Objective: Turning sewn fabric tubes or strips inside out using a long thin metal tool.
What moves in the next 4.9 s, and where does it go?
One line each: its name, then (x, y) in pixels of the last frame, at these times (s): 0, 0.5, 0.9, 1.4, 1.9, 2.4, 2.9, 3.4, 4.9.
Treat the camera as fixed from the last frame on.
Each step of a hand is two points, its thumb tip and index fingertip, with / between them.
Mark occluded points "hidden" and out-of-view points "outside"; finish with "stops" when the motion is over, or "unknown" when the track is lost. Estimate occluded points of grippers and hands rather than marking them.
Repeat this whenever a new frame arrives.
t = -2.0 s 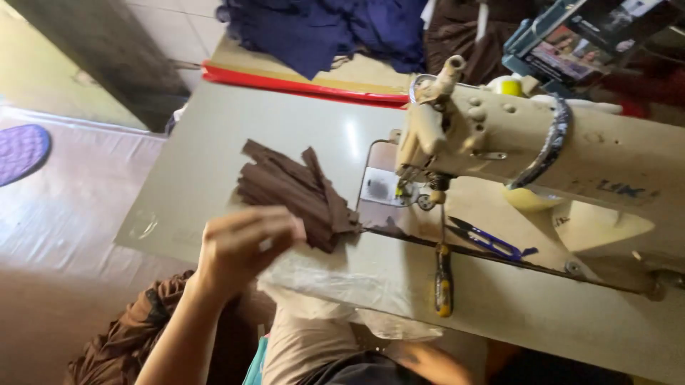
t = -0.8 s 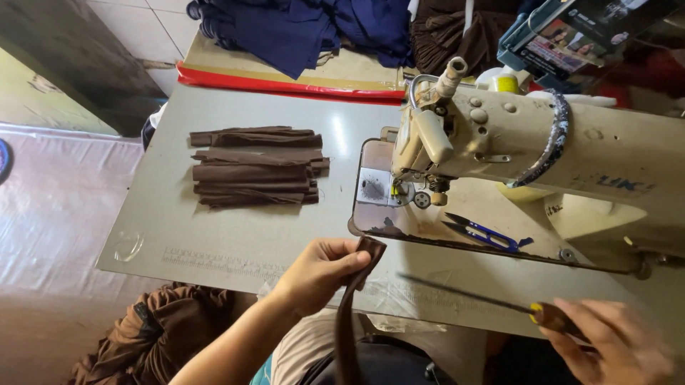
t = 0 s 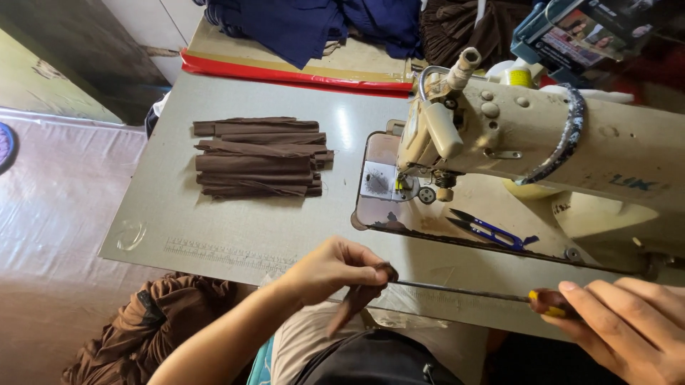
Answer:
screwdriver with black and yellow handle: (514, 297) (498, 280) (477, 296) (476, 285) (443, 270) (407, 280) (392, 285) (387, 262) (390, 258)
brown fabric tube: (359, 297) (367, 275) (385, 296) (393, 268) (364, 216) (338, 215) (333, 201) (347, 209) (345, 210)
left hand: (382, 273)/(385, 276) (383, 263)/(408, 249) (395, 298)/(402, 296) (394, 275)/(400, 271) (348, 238)/(359, 259) (328, 209)/(355, 205) (337, 223)/(362, 234) (341, 224)/(370, 237) (362, 225)/(381, 207)
right hand: (558, 304)/(566, 283) (537, 300)/(550, 272) (523, 310)/(530, 284) (503, 303)/(516, 285) (461, 304)/(468, 285) (424, 315)/(427, 295) (413, 303)/(391, 317) (402, 290)/(396, 314) (409, 282)/(394, 290)

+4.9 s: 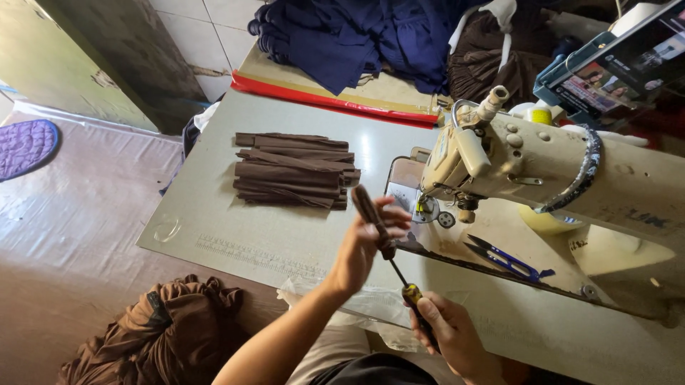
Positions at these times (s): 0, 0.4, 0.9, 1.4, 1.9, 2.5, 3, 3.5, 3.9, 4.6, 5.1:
screwdriver with black and yellow handle: (402, 279) (414, 277) (428, 315) (527, 306) (452, 316) (477, 301) (521, 290) (524, 293) (518, 294) (535, 311) (512, 312)
brown fabric tube: (372, 221) (401, 242) (298, 222) (405, 307) (460, 241) (477, 250) stops
brown fabric tube: hidden hidden hidden hidden (315, 197) (365, 275) (382, 270) (390, 275) (404, 267) (428, 293) (425, 291)
left hand: (388, 236)/(407, 222) (385, 228)/(412, 239) (285, 222)/(306, 235) (345, 298)/(333, 312) (312, 201)/(314, 196) (360, 248)/(367, 245) (387, 248)/(396, 255) (399, 254)/(401, 267) (426, 292)/(430, 288) (441, 310)/(440, 309) (434, 301)/(434, 298)
right hand: (424, 301)/(408, 307) (425, 302)/(413, 316) (410, 347)/(422, 345) (466, 320)/(485, 321) (478, 302)/(481, 296) (485, 326)/(492, 292) (541, 304)/(556, 276) (549, 306)/(560, 279) (545, 304)/(552, 284) (552, 321)/(560, 302) (526, 320)/(533, 303)

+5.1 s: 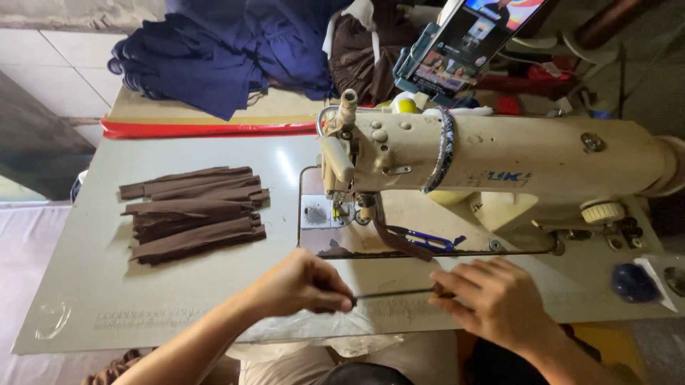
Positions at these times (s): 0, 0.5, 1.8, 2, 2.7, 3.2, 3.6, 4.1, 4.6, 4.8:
screwdriver with black and yellow handle: (424, 291) (392, 286) (342, 302) (350, 299) (350, 301) (344, 305) (339, 303) (334, 301) (332, 301) (333, 283)
brown fabric tube: (340, 297) (290, 255) (245, 241) (245, 244) (221, 258) (233, 266) (244, 260) (245, 275) (245, 268) (295, 297)
left hand: (349, 305)/(351, 302) (295, 258)/(320, 268) (256, 253)/(288, 219) (272, 241)/(296, 222) (270, 269)/(303, 279) (256, 265)/(290, 270) (277, 255)/(311, 248) (289, 268)/(317, 279) (272, 257)/(299, 277) (311, 272)/(323, 289)
right hand: (435, 295)/(439, 277) (399, 305)/(403, 282) (359, 324)/(336, 324) (364, 322)/(348, 311) (362, 325)/(349, 304) (354, 327)/(347, 306) (353, 318)/(333, 317) (347, 315)/(330, 312) (343, 320)/(332, 308) (346, 320)/(338, 305)

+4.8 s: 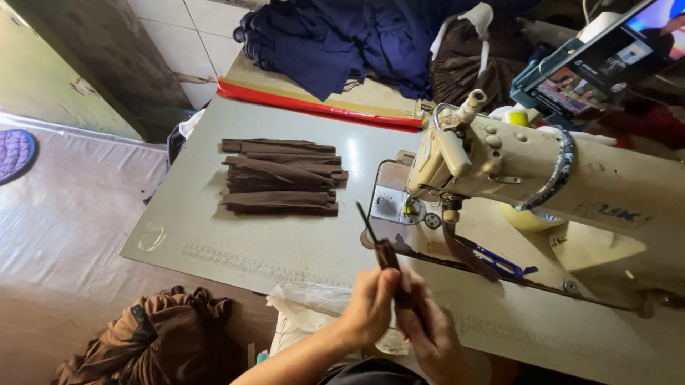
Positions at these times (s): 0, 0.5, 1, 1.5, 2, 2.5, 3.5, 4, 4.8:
screwdriver with black and yellow handle: (396, 276) (439, 344) (571, 330) (507, 309) (437, 302) (432, 298) (460, 309) (564, 334) (536, 324)
brown fabric tube: (394, 274) (300, 253) (450, 331) (476, 296) (470, 286) (449, 248) stops
brown fabric tube: hidden hidden hidden hidden hidden hidden (293, 192) (365, 290) (384, 303)
left hand: (384, 259)/(393, 278) (292, 261)/(305, 267) (377, 324)/(357, 339) (313, 215)/(313, 209) (337, 344)/(334, 339) (334, 366)/(334, 366) (297, 202)/(286, 192) (364, 270)/(364, 276) (386, 283)/(388, 288)
right hand: (404, 315)/(396, 299) (411, 384)/(431, 372) (494, 349)/(526, 348) (483, 296)/(504, 300) (441, 316)/(447, 306) (436, 307)/(449, 309) (487, 357)/(489, 322) (637, 341)/(618, 329) outside/(640, 327)

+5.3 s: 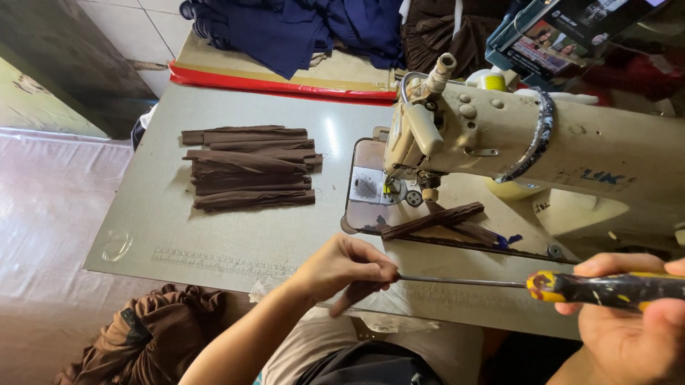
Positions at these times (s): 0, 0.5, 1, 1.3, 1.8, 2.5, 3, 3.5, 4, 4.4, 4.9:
screwdriver with black and yellow handle: (524, 284) (525, 276) (524, 285) (519, 281) (495, 279) (396, 296) (394, 284) (427, 287) (425, 296) (420, 292) (414, 290)
brown fabric tube: (362, 290) (371, 284) (361, 286) (377, 255) (390, 250) (336, 220) (325, 194) (341, 209) (340, 206) (339, 208) (357, 219)
left hand: (388, 265)/(391, 275) (391, 272)/(398, 276) (388, 274)/(408, 265) (385, 261)/(400, 263) (404, 270)/(415, 264) (325, 238)/(366, 233) (346, 233)/(377, 224) (343, 217)/(336, 224) (357, 221)/(368, 212) (360, 222)/(363, 219) (330, 238)/(332, 238)
right hand: (680, 309)/(679, 257) (650, 279)/(646, 253) (641, 306)/(637, 280) (634, 310)/(631, 282) (611, 310)/(620, 285) (417, 327)/(409, 332) (411, 315)/(393, 305) (445, 319)/(443, 300) (446, 328)/(445, 314) (440, 322)/(447, 311) (429, 319)/(422, 302)

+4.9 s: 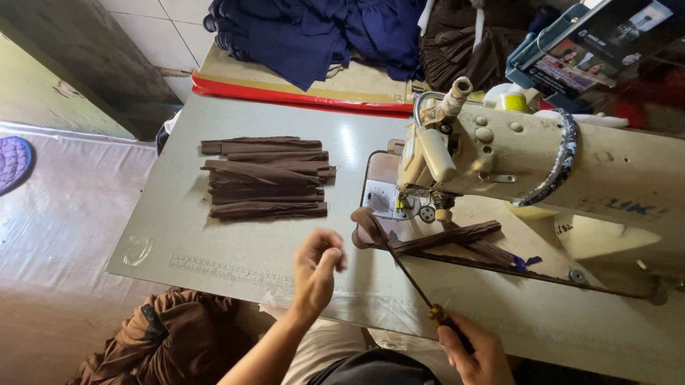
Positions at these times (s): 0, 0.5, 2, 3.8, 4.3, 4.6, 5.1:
screwdriver with black and yellow handle: (427, 303) (422, 302) (402, 299) (543, 296) (469, 298) (419, 299) (427, 298)
brown fabric tube: (370, 228) (353, 227) (384, 274) (468, 254) (440, 235) stops
left hand: (342, 248)/(344, 249) (364, 224)/(388, 241) (359, 240)/(390, 255) (418, 257)/(414, 246) unknown
right hand: (442, 334)/(435, 316) (434, 335)/(435, 314) (418, 332)/(415, 307) (507, 289)/(527, 293) (469, 285)/(481, 293) (436, 279)/(440, 282) (441, 284)/(444, 287)

